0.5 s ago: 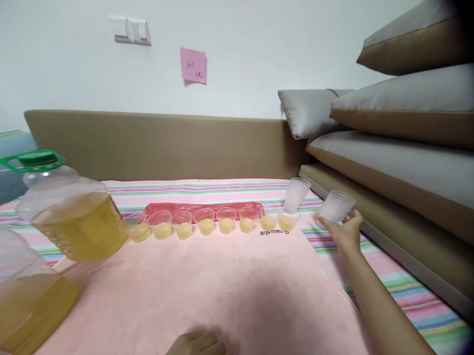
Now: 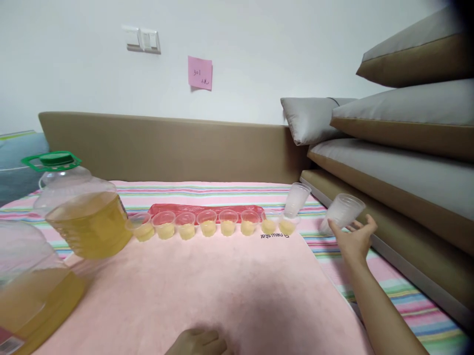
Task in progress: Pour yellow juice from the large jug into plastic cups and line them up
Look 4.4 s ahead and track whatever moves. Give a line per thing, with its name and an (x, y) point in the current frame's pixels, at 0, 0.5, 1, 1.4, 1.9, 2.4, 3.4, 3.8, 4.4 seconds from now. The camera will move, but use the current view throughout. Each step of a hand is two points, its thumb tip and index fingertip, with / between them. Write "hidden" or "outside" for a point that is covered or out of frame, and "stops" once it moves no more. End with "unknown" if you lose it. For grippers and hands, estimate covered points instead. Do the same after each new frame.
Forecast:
stack of clear plastic cups: (342, 214) (305, 221) (217, 285) (213, 288) (211, 291) (218, 285) (350, 241) (353, 241) (340, 245)
single empty clear plastic cup: hidden hidden hidden hidden hidden (182, 281) (203, 294) (204, 298) (204, 301)
right hand: (328, 218)/(363, 215) (293, 244)/(331, 213) (240, 300)/(240, 271) (237, 299)/(231, 278) (236, 301)/(228, 281) (241, 298)/(232, 276) (335, 245)/(380, 237) (336, 246)/(382, 238) (322, 246)/(356, 230)

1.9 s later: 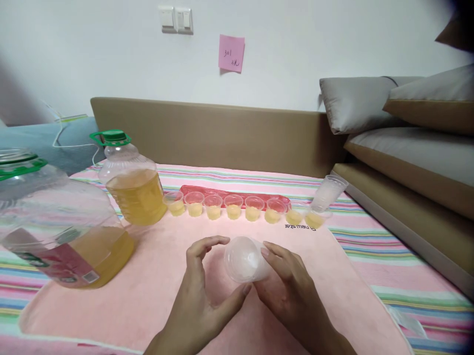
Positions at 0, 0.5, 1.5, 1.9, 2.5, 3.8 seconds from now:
stack of clear plastic cups: (246, 260) (252, 257) (393, 238) (396, 238) (389, 237) (389, 237)
single empty clear plastic cup: hidden (223, 247) (235, 263) (235, 266) (236, 269) (240, 265)
left hand: (240, 279)/(219, 241) (221, 267)/(192, 238) (230, 272)/(214, 238) (232, 275)/(218, 240) (236, 277)/(220, 241) (215, 250)/(214, 241)
right hand: (267, 273)/(264, 254) (272, 272)/(267, 251) (373, 240)/(434, 238) (373, 242)/(435, 241) (364, 237)/(413, 225) (240, 277)/(249, 238)

